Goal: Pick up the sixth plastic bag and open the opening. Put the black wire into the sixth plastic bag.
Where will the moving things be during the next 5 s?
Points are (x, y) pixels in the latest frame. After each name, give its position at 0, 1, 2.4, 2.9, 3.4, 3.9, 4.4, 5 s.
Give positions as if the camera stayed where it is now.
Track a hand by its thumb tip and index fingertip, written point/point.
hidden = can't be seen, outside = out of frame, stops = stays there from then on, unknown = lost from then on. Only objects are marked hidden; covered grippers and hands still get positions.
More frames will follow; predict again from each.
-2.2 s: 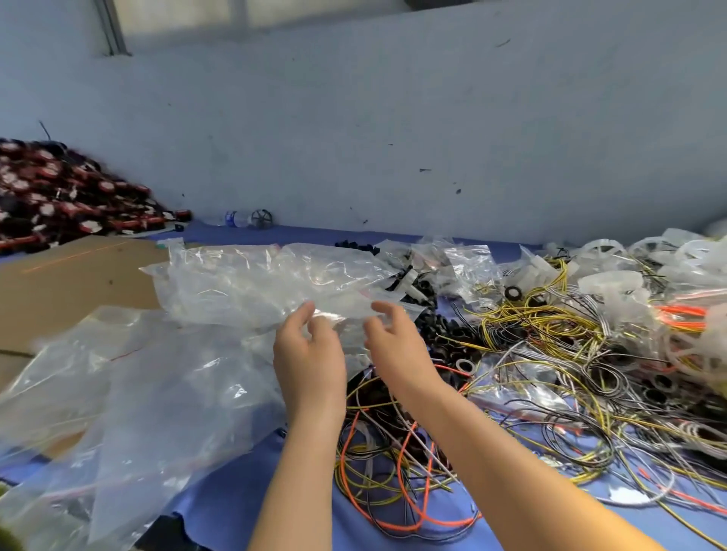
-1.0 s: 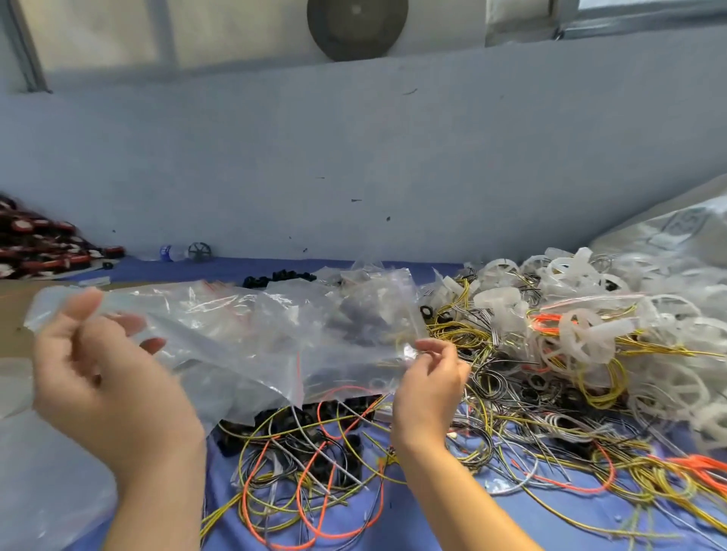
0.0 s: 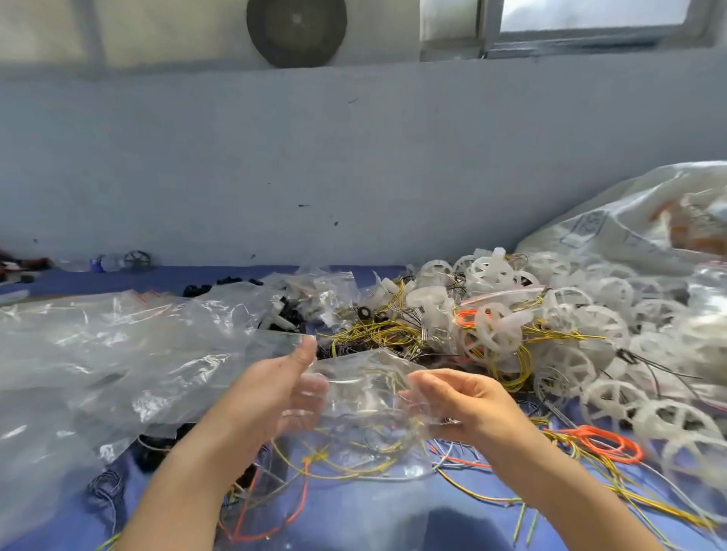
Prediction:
clear zip bag with red seal: (346, 449) (459, 477) (480, 507) (513, 513) (522, 518) (520, 514) (524, 516) (527, 519)
left hand: (320, 344)/(325, 362) (492, 416)/(486, 377) (389, 436)/(399, 412) (361, 449)/(387, 439) (399, 451)/(401, 432) (408, 465)/(403, 435) (425, 484)/(407, 426) (419, 472)/(393, 412)
right hand: (419, 376)/(403, 381) (529, 379)/(520, 398) (545, 451)/(536, 399) (411, 441)/(397, 407) (398, 432)/(395, 419) (405, 446)/(387, 434) (405, 454)/(391, 435) (405, 452)/(395, 429)

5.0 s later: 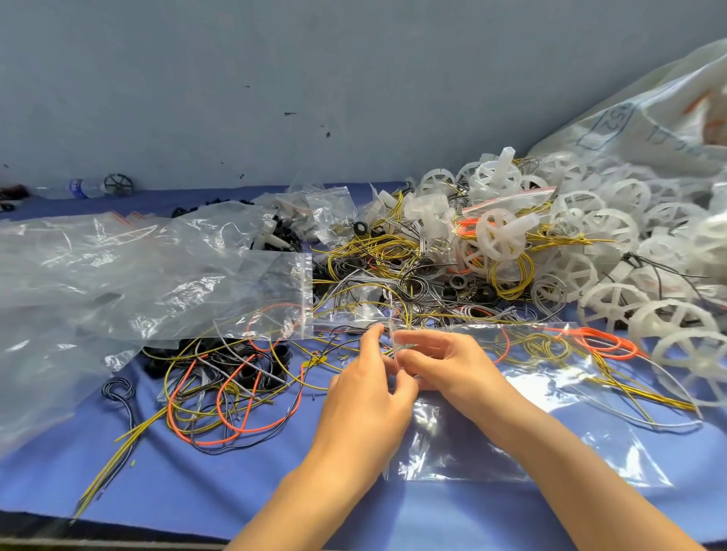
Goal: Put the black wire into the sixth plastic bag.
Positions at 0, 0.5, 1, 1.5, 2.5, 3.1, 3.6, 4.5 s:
clear zip bag with red seal: (511, 407) (523, 394) (521, 372) (552, 346) (548, 367) stops
coiled black wire: (416, 290) (416, 290) (416, 290) (416, 290) hidden (394, 279) (385, 269) (408, 279)
left hand: (410, 370)/(385, 319) (404, 349)/(413, 364) (396, 336)/(406, 331) (452, 346)/(450, 358) (397, 257)/(408, 245) (373, 280)/(384, 294) (357, 244)/(377, 252) (384, 281)/(397, 270)
right hand: (397, 354)/(387, 334) (419, 345)/(406, 324) (456, 326)/(442, 299) (465, 325)/(451, 316) (452, 254)/(461, 211) (419, 274)/(411, 278) (385, 298)/(382, 313) (402, 308)/(398, 314)

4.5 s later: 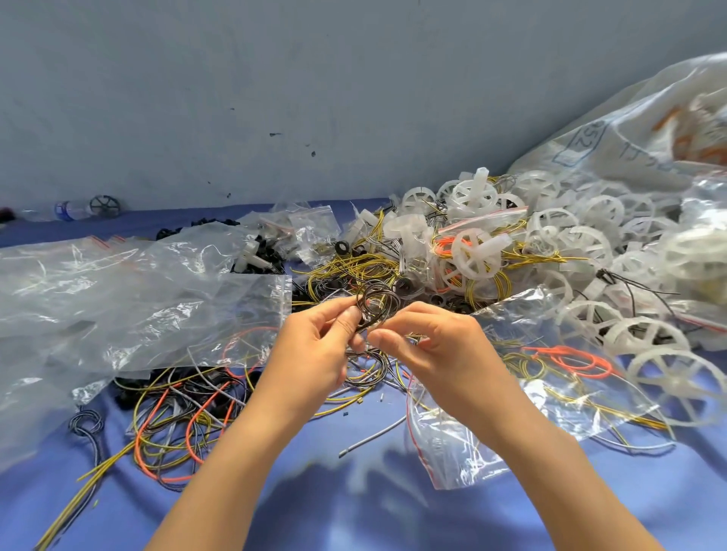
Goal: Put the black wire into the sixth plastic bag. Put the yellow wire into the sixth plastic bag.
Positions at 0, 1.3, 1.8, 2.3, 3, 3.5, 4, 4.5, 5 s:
clear zip bag with red seal: (523, 389) (523, 389) (523, 389) (505, 392) (480, 395) (490, 417) (463, 412) (442, 427) (442, 427)
coiled black wire: (378, 304) (401, 322) (393, 328) (410, 394) hidden hidden hidden (507, 447) (507, 447)
coiled yellow wire: (365, 272) (365, 272) (365, 272) (365, 272) (365, 272) (365, 272) (365, 272) (376, 271) (351, 225)
left hand: (354, 307)/(368, 296) (383, 347)/(382, 363) (358, 342)/(360, 365) (382, 390)/(378, 418) unknown
right hand: (370, 336)/(367, 342) (409, 323)/(394, 290) (413, 319)/(395, 300) (430, 363)/(414, 373) (380, 364)/(361, 366) (393, 372)/(366, 379) (447, 334)/(427, 327) (456, 302)/(433, 295) (451, 289)/(429, 281)

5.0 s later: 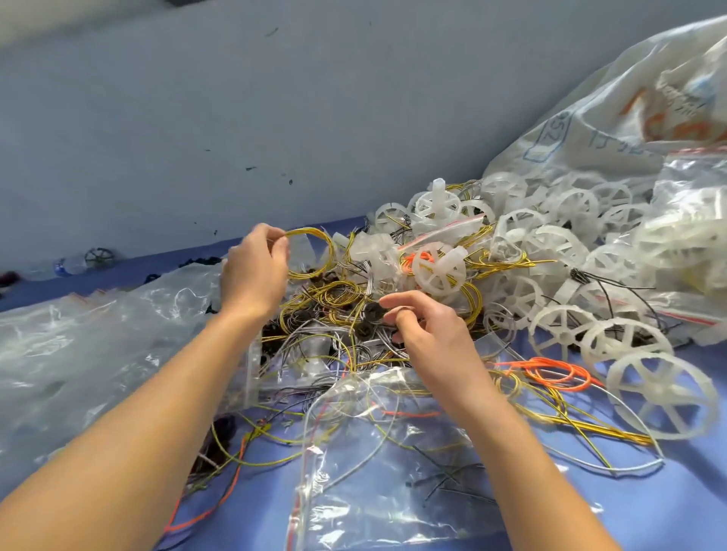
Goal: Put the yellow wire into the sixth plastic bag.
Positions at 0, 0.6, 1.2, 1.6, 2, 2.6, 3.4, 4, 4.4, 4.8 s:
clear zip bag with red seal: (409, 460) (409, 460) (409, 460) (409, 460) (409, 460) (409, 460) (392, 463) (381, 462) (389, 456) (385, 457)
coiled yellow wire: (307, 252) (306, 337) (298, 341) (267, 335) (348, 309) (370, 341) (304, 452) (390, 464) (450, 473) (450, 473)
left hand: (280, 237)/(284, 239) (273, 317)/(293, 294) (263, 306)/(266, 310) (187, 298)/(197, 309) (308, 303)/(313, 314) (309, 337)/(331, 341) (269, 434)/(289, 433) unknown
right hand: (402, 310)/(378, 304) (331, 327)/(308, 334) (318, 361)/(297, 367) (330, 376)/(321, 389) (311, 369)/(295, 373) (314, 350)/(323, 366) (309, 402)/(285, 411) (290, 415)/(267, 426) (368, 378)/(336, 363) (371, 384)/(350, 376)

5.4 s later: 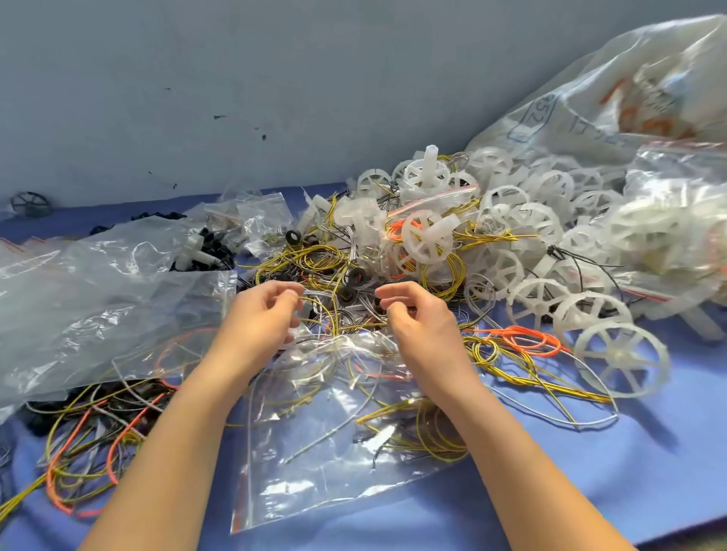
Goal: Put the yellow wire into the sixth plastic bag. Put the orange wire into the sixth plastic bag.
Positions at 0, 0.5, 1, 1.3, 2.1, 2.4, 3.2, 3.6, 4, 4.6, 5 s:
coiled orange wire: (527, 341) (527, 341) (518, 338) (528, 331) (400, 297) (328, 308) (244, 306) (308, 333) (342, 338) (342, 328) (365, 320)
left hand: (289, 290)/(306, 288) (323, 269)/(342, 266) (311, 276)/(329, 273) (301, 287)/(318, 285) (383, 310)/(402, 302) (316, 295)/(331, 284) (239, 271)/(257, 280) (305, 297)/(321, 291) (325, 293)/(337, 288) (299, 287)/(307, 282) (336, 312)/(346, 321)
right hand: (395, 301)/(373, 293) (521, 278)/(509, 262) (524, 343)/(498, 320) (538, 340)/(503, 316) (422, 264)/(430, 255) (381, 289)/(374, 279) (324, 350)/(318, 357) (308, 317)/(300, 270) (333, 318)/(316, 287) (365, 253)/(342, 294) (396, 242)/(378, 280)

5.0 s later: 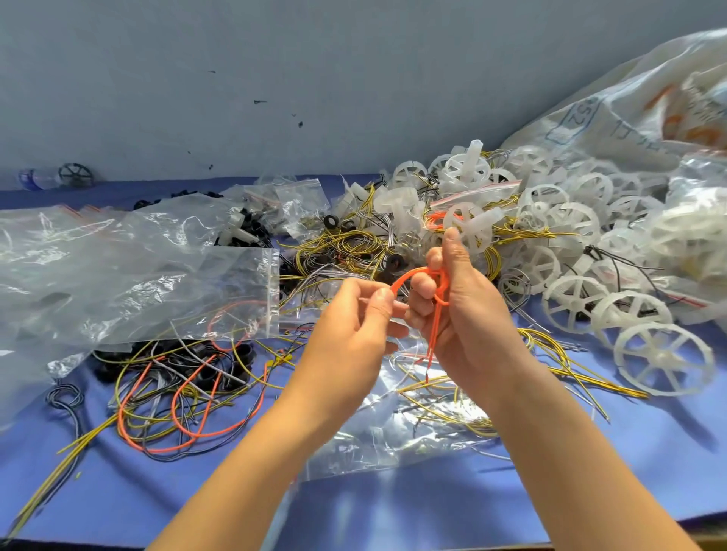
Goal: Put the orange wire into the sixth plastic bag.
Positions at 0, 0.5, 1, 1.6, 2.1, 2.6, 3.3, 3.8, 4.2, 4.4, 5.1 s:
clear zip bag with red seal: (403, 407) (403, 407) (403, 407) (408, 397) (407, 391) (426, 389) (423, 394) (415, 396) (415, 396) (414, 400) (423, 379)
coiled orange wire: (432, 291) (417, 300) (398, 307) (260, 362) (361, 366) (446, 369) (479, 383) stops
left hand: (386, 289)/(394, 298) (380, 303)/(391, 316) (380, 330)/(389, 328) (223, 376)/(233, 381) (314, 404)/(333, 413) (311, 394)/(346, 388) (403, 392)/(411, 406) (175, 292)/(200, 293) (244, 340)/(239, 336) (249, 343)/(238, 335) (312, 330)/(310, 318)
right hand: (448, 227)/(430, 261) (427, 241)/(415, 283) (410, 234)/(389, 289) (337, 377)/(291, 389) (319, 362)/(303, 364) (335, 350)/(313, 357) (390, 333)/(367, 313) (392, 318)/(370, 305) (361, 346)/(298, 331) (323, 387)/(282, 394) (362, 328)/(342, 325)

